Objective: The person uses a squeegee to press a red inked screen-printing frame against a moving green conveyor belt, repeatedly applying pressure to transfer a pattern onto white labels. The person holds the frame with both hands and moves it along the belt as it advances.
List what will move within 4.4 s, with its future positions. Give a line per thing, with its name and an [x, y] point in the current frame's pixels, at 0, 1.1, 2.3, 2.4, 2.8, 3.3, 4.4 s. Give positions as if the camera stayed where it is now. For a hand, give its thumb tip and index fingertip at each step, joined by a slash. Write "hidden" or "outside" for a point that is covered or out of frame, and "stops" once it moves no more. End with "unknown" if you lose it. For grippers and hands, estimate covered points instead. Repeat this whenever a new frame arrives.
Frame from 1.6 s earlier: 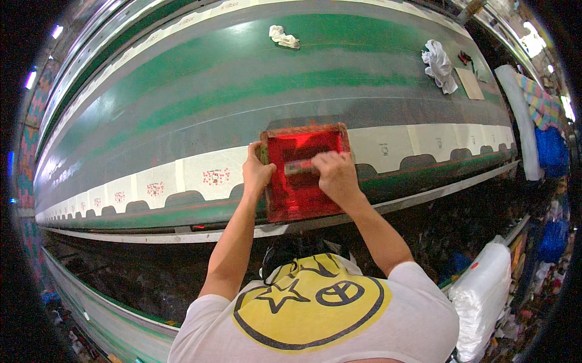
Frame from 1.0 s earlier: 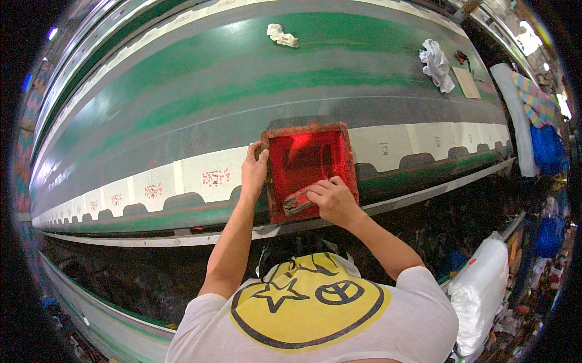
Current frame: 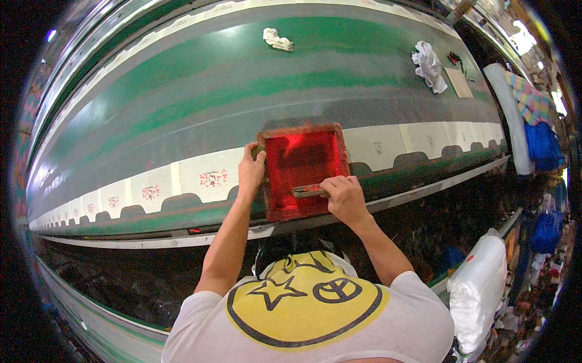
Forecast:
red-inked wooden screen-printing frame: [306, 171] [307, 171] [373, 158] [372, 159] [372, 159] [374, 159] [421, 149]
ink-stained squeegee: [315, 191] [309, 196] [384, 179] [385, 179] [387, 177] [375, 135] [433, 161]
left hand: [262, 151]/[256, 143] [271, 164]/[257, 144] [344, 152]/[331, 131] [343, 152]/[330, 132] [344, 153]/[331, 132] [344, 152]/[332, 132] [399, 143]/[389, 124]
right hand: [333, 193]/[324, 186] [322, 205]/[315, 196] [393, 182]/[389, 176] [396, 183]/[392, 177] [399, 182]/[394, 177] [383, 136]/[381, 132] [440, 164]/[437, 159]

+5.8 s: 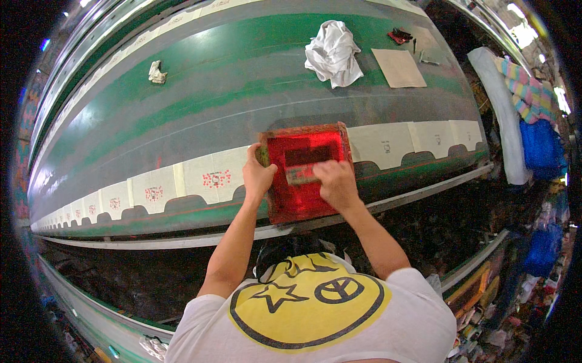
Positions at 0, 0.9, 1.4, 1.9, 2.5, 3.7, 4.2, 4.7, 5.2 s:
red-inked wooden screen-printing frame: [307, 172] [308, 171] [376, 157] [381, 156] [381, 157] [399, 151] [428, 148] stops
ink-stained squeegee: [308, 172] [312, 192] [385, 175] [391, 175] [385, 140] [411, 172] [441, 163] stops
left hand: [273, 165]/[258, 144] [269, 165]/[256, 145] [344, 150]/[332, 129] [352, 150]/[339, 130] [352, 151]/[340, 130] [374, 146]/[362, 123] [410, 142]/[400, 123] stops
right hand: [323, 178]/[316, 171] [324, 199]/[319, 192] [395, 179]/[391, 173] [401, 180]/[397, 172] [392, 143]/[391, 140] [419, 177]/[415, 169] [448, 168]/[445, 161] stops

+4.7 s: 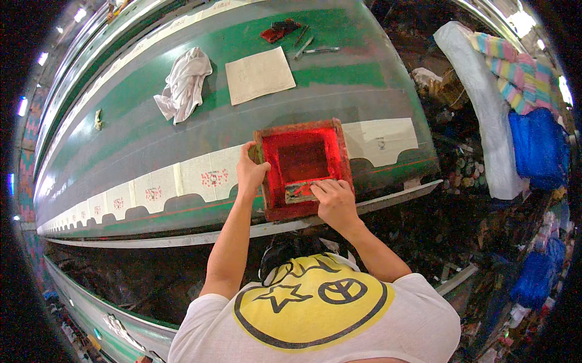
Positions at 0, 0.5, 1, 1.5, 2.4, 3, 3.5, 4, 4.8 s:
red-inked wooden screen-printing frame: [304, 168] [305, 168] [305, 167] [305, 169] [306, 170] [306, 169] [305, 168] [370, 151] [375, 154]
ink-stained squeegee: [308, 191] [309, 189] [292, 138] [305, 192] [305, 170] [309, 193] [308, 192] [376, 174] [385, 174]
left hand: [267, 165]/[254, 144] [270, 164]/[257, 142] [267, 152]/[256, 142] [265, 149]/[257, 142] [265, 149]/[257, 143] [271, 152]/[258, 142] [268, 159]/[254, 138] [334, 144]/[321, 123] [343, 147]/[329, 127]
right hand: [321, 197]/[315, 187] [318, 195]/[315, 186] [300, 142]/[300, 136] [316, 195]/[311, 188] [317, 173]/[314, 168] [323, 199]/[316, 190] [324, 198]/[314, 189] [388, 178]/[383, 170] [393, 179]/[390, 170]

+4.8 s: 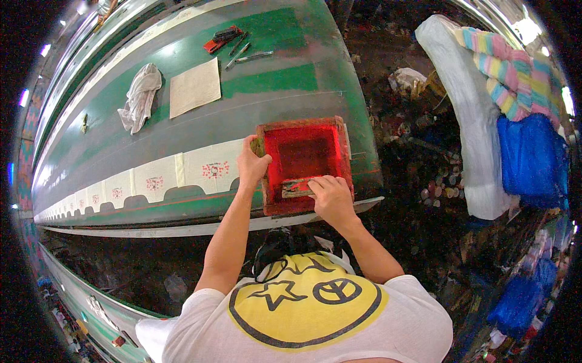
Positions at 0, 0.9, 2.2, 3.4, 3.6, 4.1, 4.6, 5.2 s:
red-inked wooden screen-printing frame: [305, 164] [306, 164] [307, 162] [307, 165] [307, 161] [308, 162] [307, 163] [303, 153]
ink-stained squeegee: [305, 188] [301, 137] [300, 193] [313, 158] [317, 191] [310, 168] [305, 175] [310, 193]
left hand: [267, 157]/[254, 136] [269, 154]/[258, 135] [267, 139]/[262, 134] [268, 143]/[262, 136] [268, 141]/[263, 135] [267, 141]/[262, 134] [268, 142]/[260, 134] [263, 151]/[246, 128]
right hand: [313, 194]/[311, 183] [309, 137]/[311, 134] [316, 199]/[307, 189] [327, 159]/[324, 154] [333, 197]/[324, 188] [322, 170]/[320, 164] [316, 180]/[311, 171] [353, 182]/[361, 172]

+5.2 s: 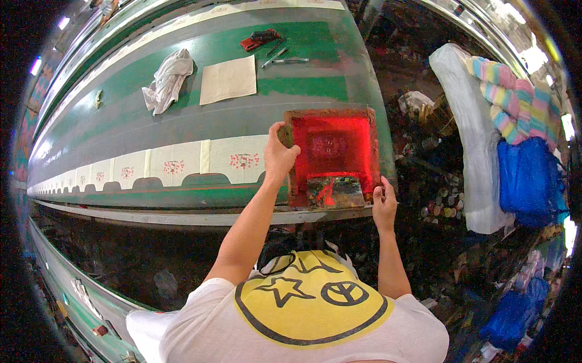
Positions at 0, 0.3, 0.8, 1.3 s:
red-inked wooden screen-printing frame: [332, 154] [287, 171] [248, 189] [326, 163]
ink-stained squeegee: [335, 192] [289, 214] [250, 232] [321, 206]
left hand: [295, 148]/[281, 125] [245, 170]/[231, 142] [206, 194]/[194, 171] [281, 158]/[269, 132]
right hand: [374, 186]/[380, 178] [338, 201]/[338, 189] [291, 220]/[298, 200] [365, 200]/[367, 184]

